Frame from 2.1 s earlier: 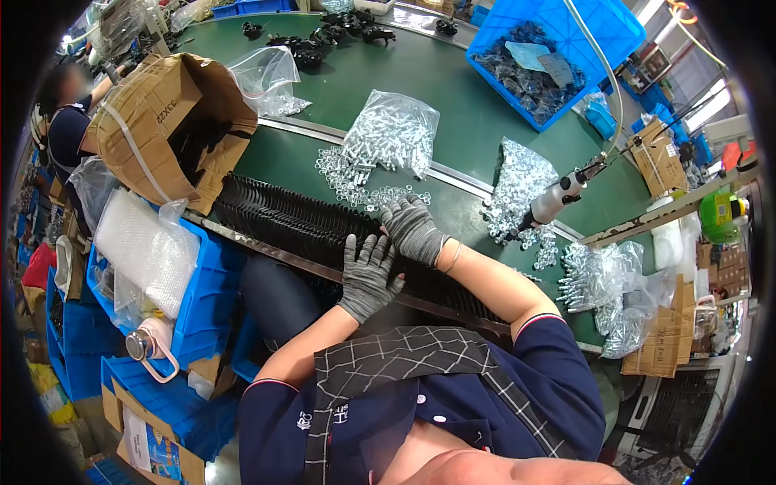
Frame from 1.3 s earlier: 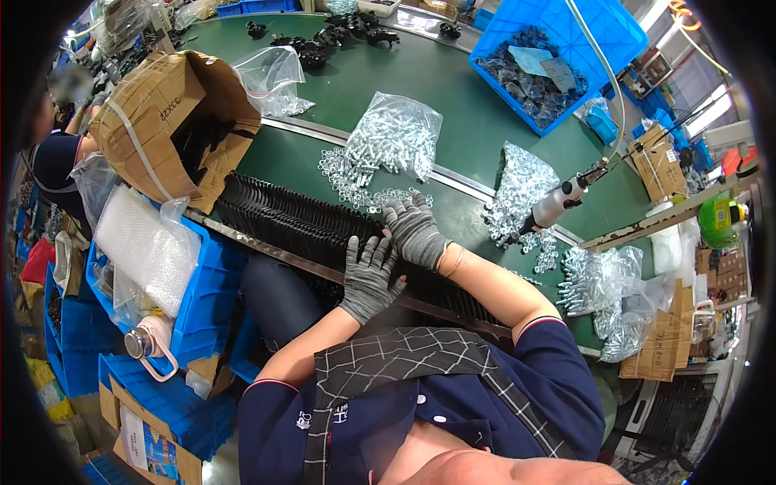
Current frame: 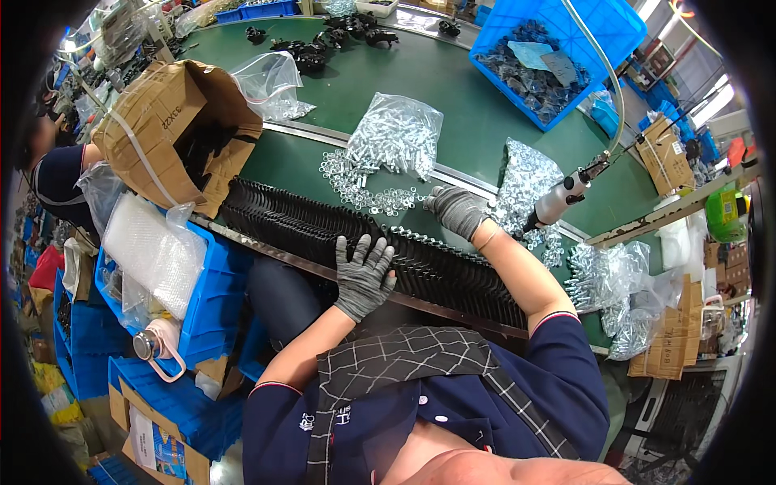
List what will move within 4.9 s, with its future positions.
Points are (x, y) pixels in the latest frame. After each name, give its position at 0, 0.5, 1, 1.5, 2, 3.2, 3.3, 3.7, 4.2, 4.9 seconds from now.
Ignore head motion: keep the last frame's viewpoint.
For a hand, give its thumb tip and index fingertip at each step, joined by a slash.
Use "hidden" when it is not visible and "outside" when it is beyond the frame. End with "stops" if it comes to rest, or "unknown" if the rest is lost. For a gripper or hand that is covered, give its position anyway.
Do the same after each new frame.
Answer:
small silver bolt: (422, 199) (408, 208) hidden hidden hidden hidden hidden hidden hidden hidden
left hand: (392, 273)/(388, 249) (391, 272)/(387, 247) (393, 272)/(387, 247) (394, 272)/(386, 247) (393, 272)/(386, 248) (376, 269)/(367, 235) (385, 282)/(377, 247) (399, 288)/(390, 252) (348, 244)/(339, 205) (395, 285)/(386, 238)
right hand: (432, 211)/(430, 205) (409, 211)/(413, 208) (384, 235)/(385, 222) (379, 231)/(381, 209) (378, 231)/(379, 211) (386, 238)/(391, 227) (385, 238)/(391, 228) (387, 238)/(392, 228) (389, 238)/(393, 228) (393, 244)/(388, 229)

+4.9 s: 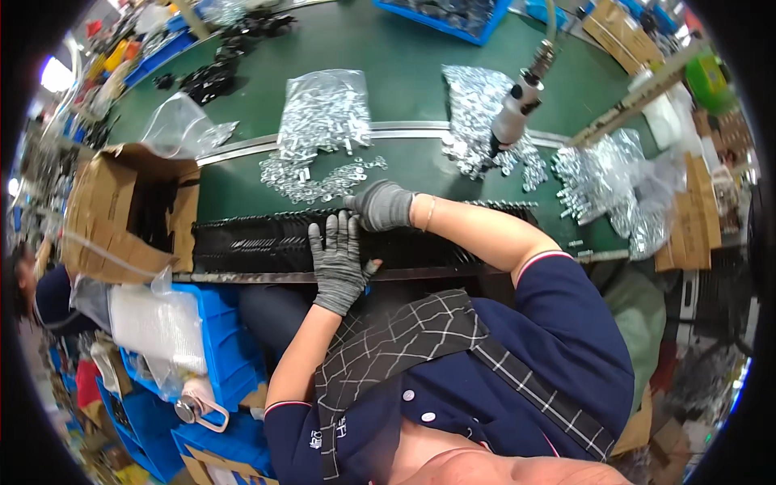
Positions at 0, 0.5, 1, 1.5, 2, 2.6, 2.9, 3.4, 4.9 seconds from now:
left hand: (383, 260)/(356, 217) (323, 234)/(295, 196) (271, 226)/(232, 207) (261, 224)/(223, 216) (341, 239)/(311, 199) (385, 257)/(367, 209) (396, 260)/(378, 212) (411, 266)/(391, 216) (284, 227)/(248, 204)
right hand: (363, 221)/(355, 208) (375, 220)/(376, 208) (371, 219)/(375, 205) (369, 217)/(370, 202) (373, 219)/(375, 206) (383, 218)/(385, 207) (395, 218)/(396, 207) (405, 216)/(405, 206) (412, 217)/(412, 204)

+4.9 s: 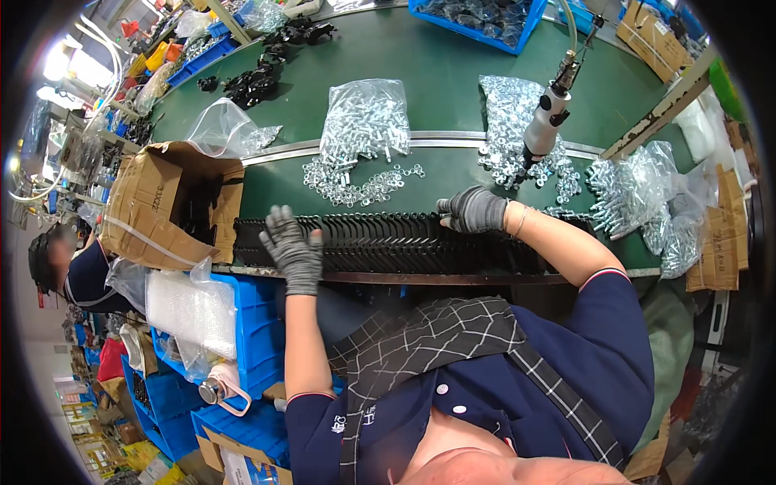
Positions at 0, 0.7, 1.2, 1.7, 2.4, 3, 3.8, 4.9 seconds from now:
left hand: (322, 230)/(287, 205) (324, 227)/(286, 208) (273, 221)/(245, 219) (279, 227)/(252, 220) (449, 252)/(451, 235) (448, 252)/(453, 241) stops
right hand: (445, 224)/(446, 212) (450, 220)/(450, 206) (454, 221)/(452, 209) (448, 223)/(446, 211) (451, 229)/(451, 213) (544, 232)/(541, 210) (543, 223)/(548, 192) (513, 231)/(520, 212)

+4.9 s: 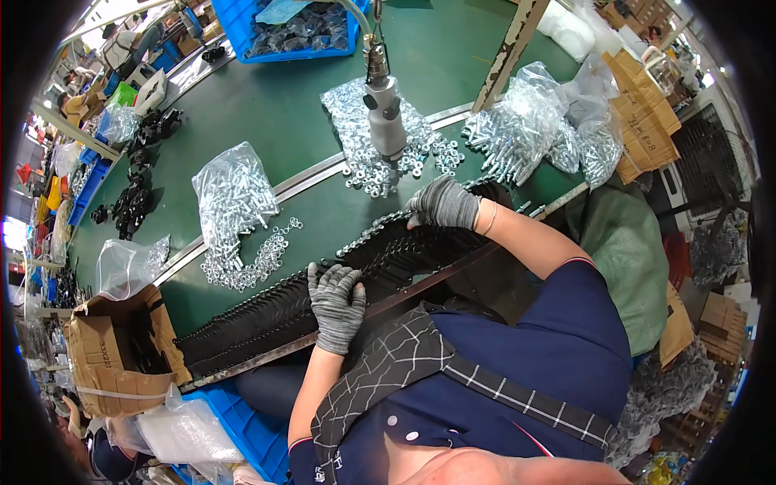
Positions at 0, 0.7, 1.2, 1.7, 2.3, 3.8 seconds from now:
left hand: (358, 284)/(358, 273) (362, 287)/(360, 275) (363, 291)/(359, 277) (360, 297)/(358, 278) (357, 297)/(356, 278) (375, 294)/(360, 270)
right hand: (413, 231)/(412, 209) (370, 240)/(372, 224) (359, 254)/(362, 240) (514, 198)/(522, 174) (496, 157)/(488, 135) (393, 293)/(374, 266)

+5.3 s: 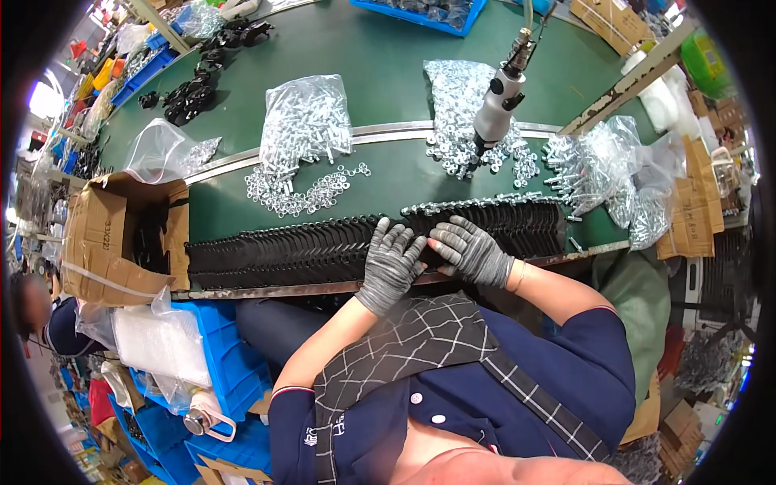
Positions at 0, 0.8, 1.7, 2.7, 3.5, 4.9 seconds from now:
left hand: (422, 266)/(420, 237) (407, 266)/(402, 236) (354, 258)/(313, 222) (419, 263)/(419, 232) (425, 255)/(426, 232) (421, 255)/(422, 231)
right hand: (443, 270)/(430, 240) (426, 266)/(403, 232) (426, 267)/(410, 239) (414, 219)/(409, 206) (302, 96)/(314, 81) (383, 159)/(376, 158)

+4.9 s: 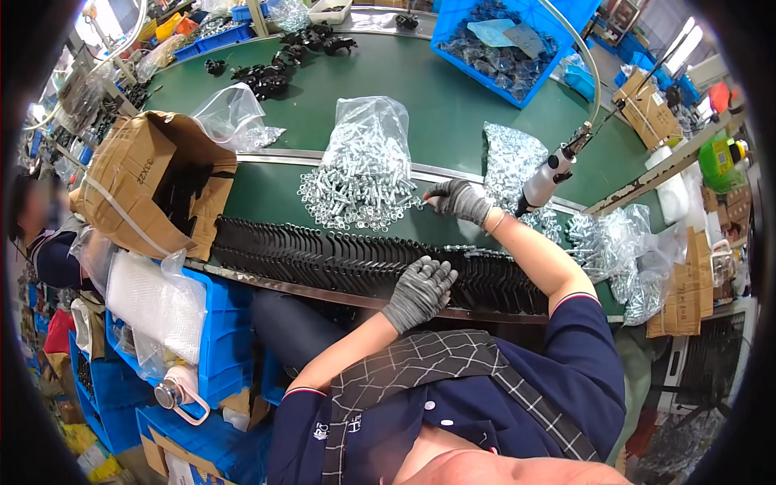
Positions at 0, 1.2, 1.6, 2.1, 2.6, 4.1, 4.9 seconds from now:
right hand: (431, 199)/(425, 196) (442, 258)/(441, 247) (438, 257)/(442, 242) (441, 257)/(442, 241) (441, 255)/(440, 237) (427, 209)/(424, 207) (439, 252)/(439, 242)

